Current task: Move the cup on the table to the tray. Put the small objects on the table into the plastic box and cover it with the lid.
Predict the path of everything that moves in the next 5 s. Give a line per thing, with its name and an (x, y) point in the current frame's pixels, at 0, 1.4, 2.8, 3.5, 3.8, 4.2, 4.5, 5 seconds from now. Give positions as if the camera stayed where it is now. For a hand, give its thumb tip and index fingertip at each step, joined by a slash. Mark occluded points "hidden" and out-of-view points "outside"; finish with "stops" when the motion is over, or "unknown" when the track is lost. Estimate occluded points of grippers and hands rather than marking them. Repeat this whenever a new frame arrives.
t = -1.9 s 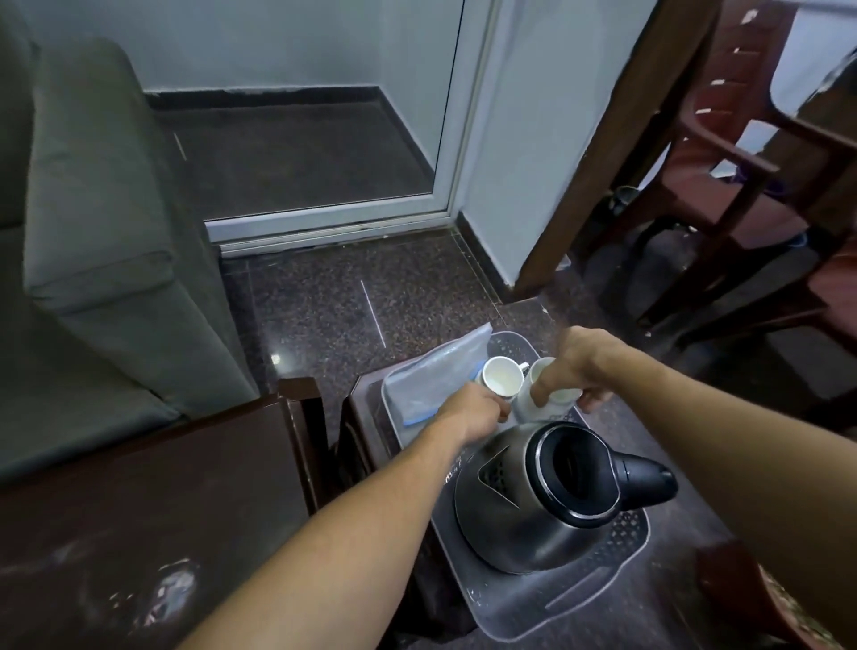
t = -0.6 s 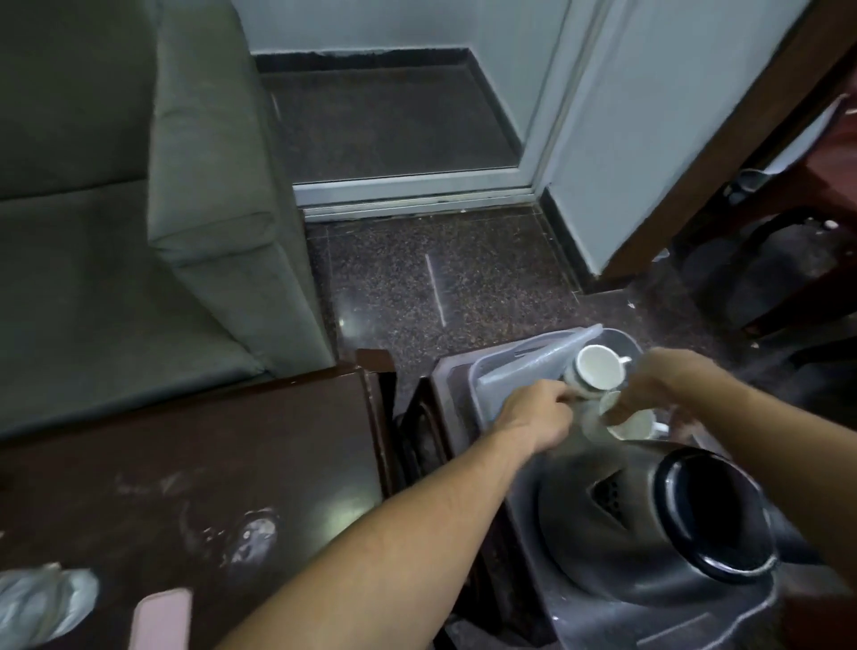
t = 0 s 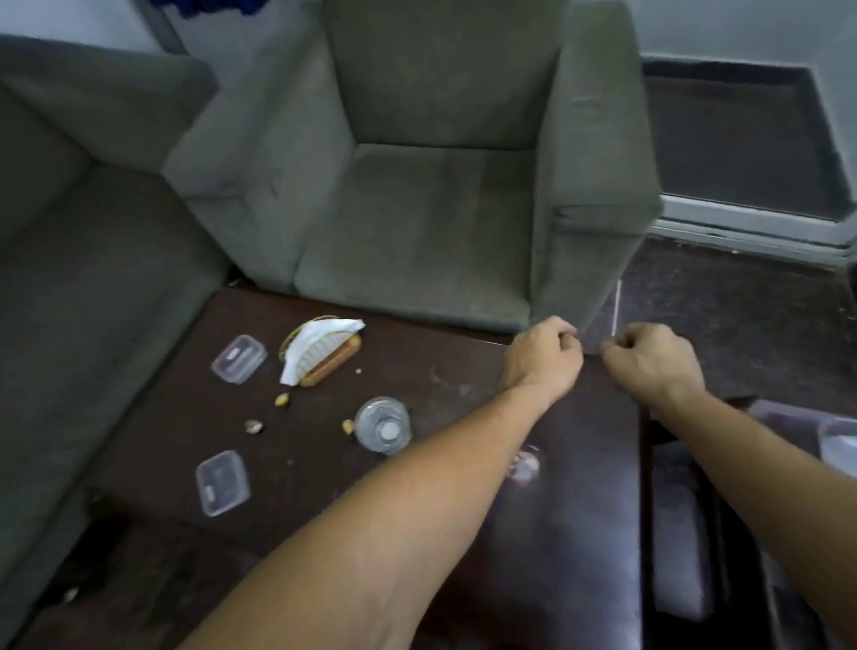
clear plastic box: (222, 482) (222, 482) (222, 482) (224, 492) (242, 473) (262, 441) (273, 435) (272, 432)
small orange wrapped candy: (253, 428) (253, 428) (241, 429) (238, 470) (253, 462) (287, 426) stops
small orange wrapped candy: (283, 399) (283, 399) (252, 425) (250, 484) (295, 429) stops
left hand: (567, 339)/(577, 334) (284, 430)/(295, 420) (209, 427)/(211, 425) (195, 474)/(189, 475) (210, 467)/(209, 464) (227, 442)/(233, 431) (233, 436)/(241, 427) (239, 439)/(250, 431)
right hand: (603, 347)/(608, 364) (301, 435)/(302, 434) (219, 430)/(226, 424) (220, 482)/(223, 472) (238, 463)/(240, 454) (304, 430)/(311, 416) (331, 444)/(337, 423) (259, 438)/(257, 419)

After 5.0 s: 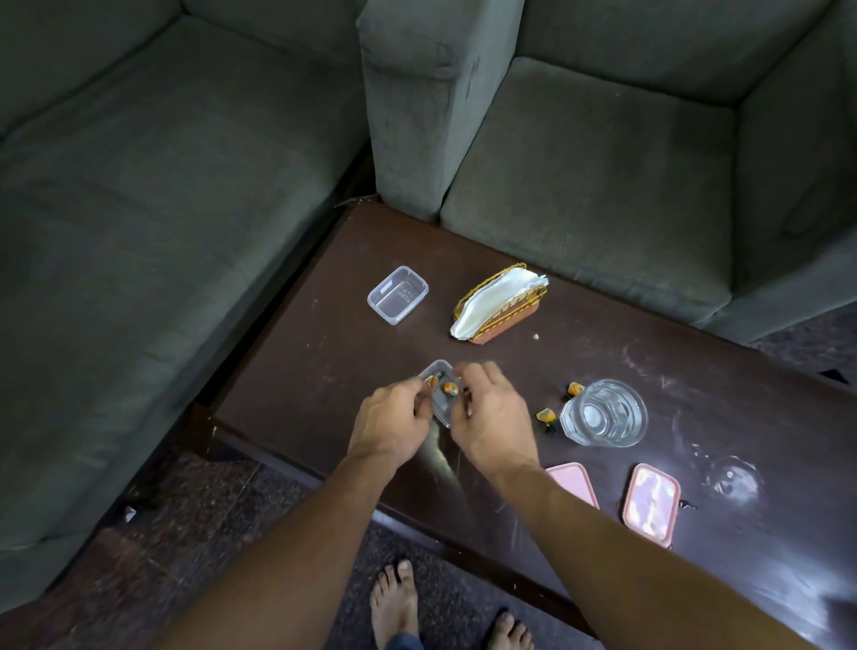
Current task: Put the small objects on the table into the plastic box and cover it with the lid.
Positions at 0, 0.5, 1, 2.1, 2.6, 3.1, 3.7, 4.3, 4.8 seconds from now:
clear plastic box: (441, 391) (450, 392) (460, 396) (477, 426) (465, 423) (460, 419) (772, 401) (804, 506) (807, 510)
pink lid: (573, 485) (569, 485) (566, 485) (483, 416) (471, 414) (465, 410) (790, 394) (818, 503) (819, 509)
left hand: (424, 397)/(430, 388) (436, 403)/(440, 393) (455, 416)/(454, 409) (454, 399)/(458, 393) (451, 402)/(447, 395) (451, 402)/(448, 401) (768, 371)/(778, 367) (801, 482)/(811, 483) (714, 335)/(725, 332)
right hand: (461, 402)/(455, 378) (525, 458)/(533, 452) (546, 501)/(580, 478) (467, 444)/(501, 416) (462, 447)/(494, 424) (466, 445)/(494, 411) (760, 407)/(819, 425) (784, 516)/(847, 534) (709, 370)/(710, 357)

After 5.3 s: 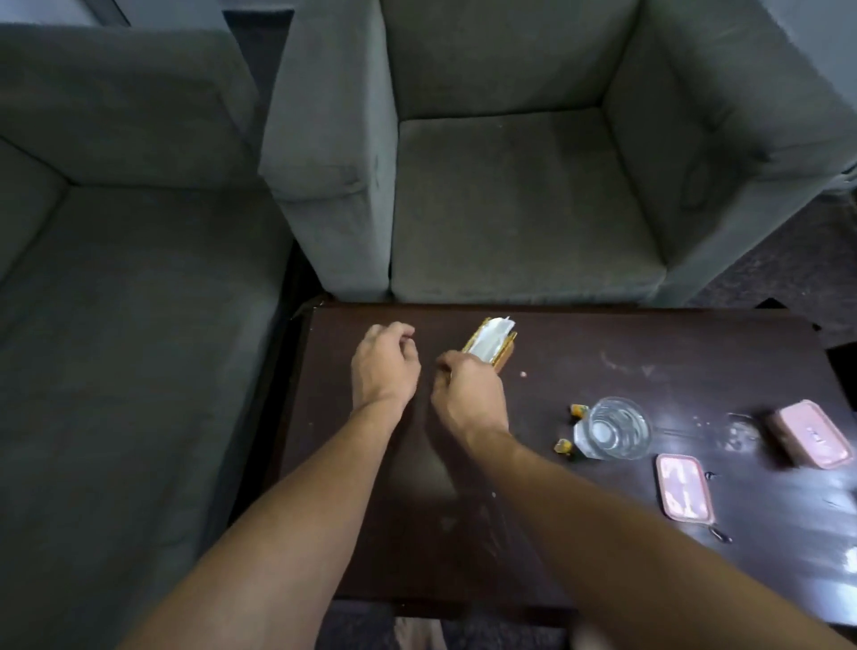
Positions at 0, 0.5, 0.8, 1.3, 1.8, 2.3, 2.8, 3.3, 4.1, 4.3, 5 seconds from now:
clear plastic box: (389, 390) (394, 391) (449, 437) (517, 472) (517, 468) (517, 468) (517, 468) (513, 472) (587, 529) (579, 525) (579, 536)
pink lid: (684, 488) (684, 488) (684, 488) (684, 488) (684, 488) (684, 488) (684, 488) (678, 475) (612, 504) (583, 510) (563, 513)
small orange wrapped candy: (565, 446) (565, 446) (565, 446) (558, 445) (551, 444) (532, 451) (513, 459) (492, 468) (492, 468) hidden hidden
small orange wrapped candy: (578, 411) (578, 411) (578, 411) (578, 411) (578, 411) (563, 406) (507, 436) (506, 455) (506, 455) hidden hidden
left hand: (406, 343)/(410, 330) (369, 391)/(379, 371) (423, 438)/(430, 416) (503, 445)/(501, 418) (567, 404)/(587, 385) (569, 402)/(574, 399) (513, 437)/(515, 421) (492, 433)/(488, 425) (542, 497)/(542, 506) (539, 491)/(539, 500) (547, 500)/(543, 495)
right hand: (444, 375)/(440, 372) (392, 416)/(400, 422) (471, 460)/(468, 461) (558, 488)/(567, 444) (561, 483)/(570, 430) (552, 463)/(548, 453) (502, 478)/(506, 470) (656, 484)/(666, 479) (597, 529)/(643, 501) (572, 543)/(611, 528) (569, 542)/(597, 492)

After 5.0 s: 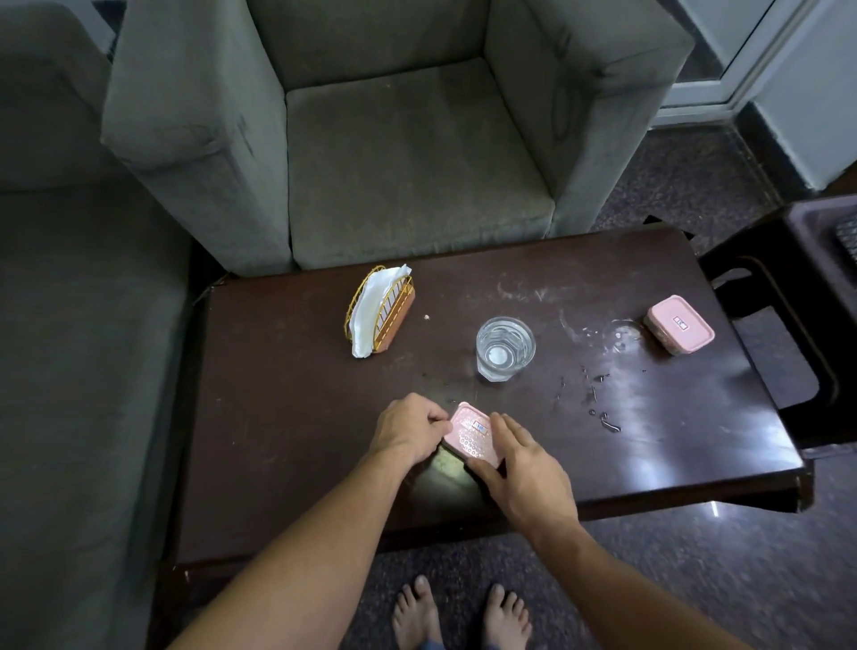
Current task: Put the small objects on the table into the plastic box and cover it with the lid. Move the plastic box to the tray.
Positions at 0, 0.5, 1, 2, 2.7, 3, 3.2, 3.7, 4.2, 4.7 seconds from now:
clear plastic box: (469, 442) (471, 449) (471, 453) (470, 450) outside outside outside outside outside outside
pink lid: (471, 434) (474, 441) (472, 445) (471, 445) outside outside outside outside outside outside
left hand: (450, 422)/(448, 420) (449, 421)/(447, 436) (451, 429)/(453, 432) (461, 435)/(453, 434) (849, 129)/(829, 148) outside outside outside outside outside
right hand: (469, 455)/(495, 407) (469, 472)/(496, 427) (467, 475)/(496, 426) (470, 481)/(495, 447) outside outside outside outside outside outside

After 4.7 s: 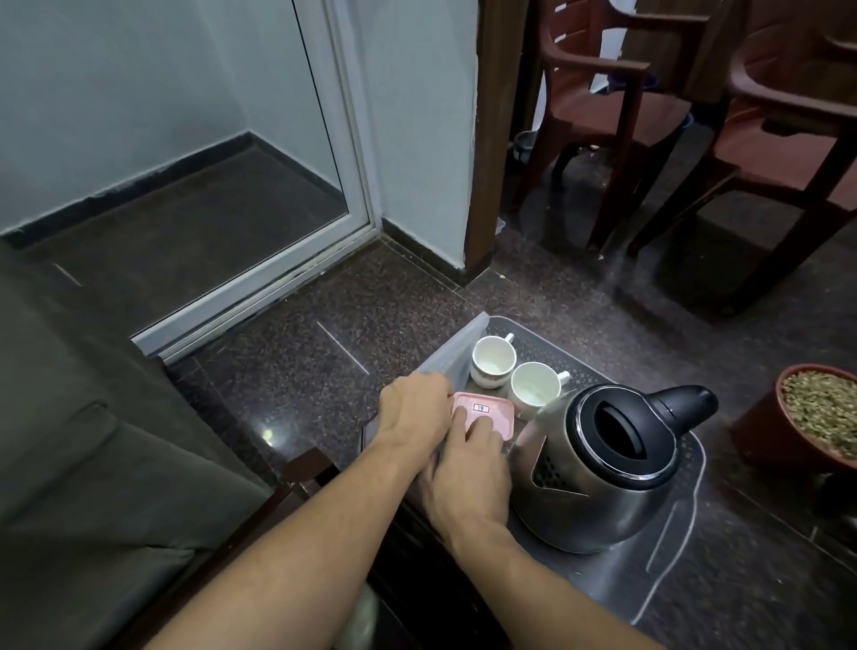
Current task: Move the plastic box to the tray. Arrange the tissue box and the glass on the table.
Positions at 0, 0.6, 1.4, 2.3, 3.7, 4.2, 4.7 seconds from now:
clear plastic box: outside outside outside (355, 516) (455, 459) (412, 540) hidden
pink lid: outside outside outside (353, 509) (454, 454) (409, 531) hidden
left hand: (445, 394)/(443, 398) (434, 395)/(440, 395) (293, 585)/(293, 582) (316, 493)/(329, 472) (416, 429)/(408, 423) (185, 551)/(201, 532) outside
right hand: (432, 439)/(461, 405) (440, 425)/(457, 408) (335, 629)/(353, 609) (383, 519)/(385, 498) (451, 472)/(480, 461) (205, 588)/(204, 573) outside

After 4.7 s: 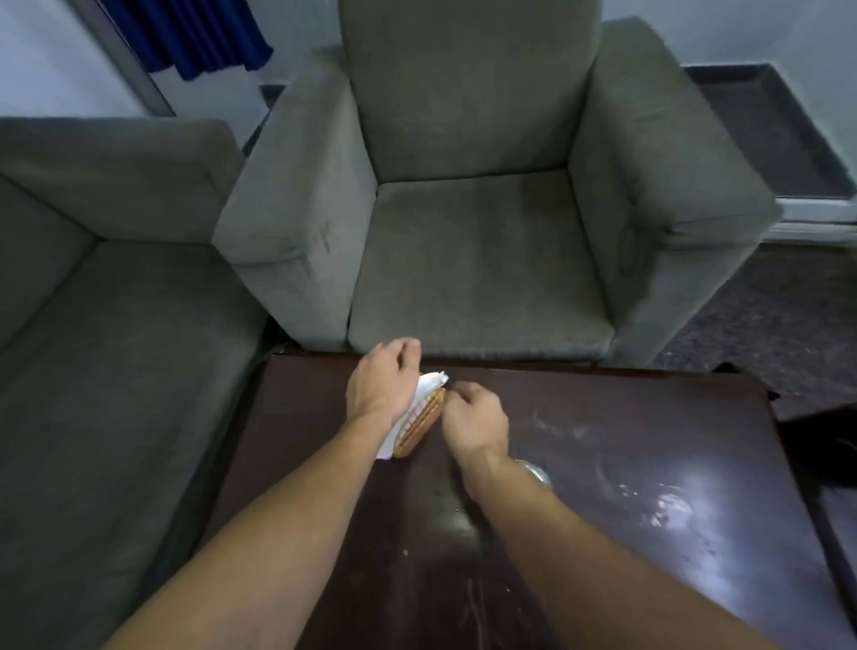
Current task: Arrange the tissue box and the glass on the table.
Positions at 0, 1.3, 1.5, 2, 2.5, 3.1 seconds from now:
gold wire tissue holder with tissues: (415, 417) (394, 393) (397, 411) stops
clear drinking glass: (534, 477) (534, 477) (534, 477) (514, 495) (509, 458) (499, 413)
left hand: (413, 342)/(413, 351) (413, 413)/(406, 371) (457, 459)/(465, 409) (509, 524)/(496, 446) (504, 494)/(501, 426) (494, 445)/(492, 389)
right hand: (453, 394)/(447, 391) (452, 397)/(449, 384) (538, 416)/(530, 388) (512, 534)/(525, 450) (501, 493)/(510, 431) (483, 438)/(498, 392)

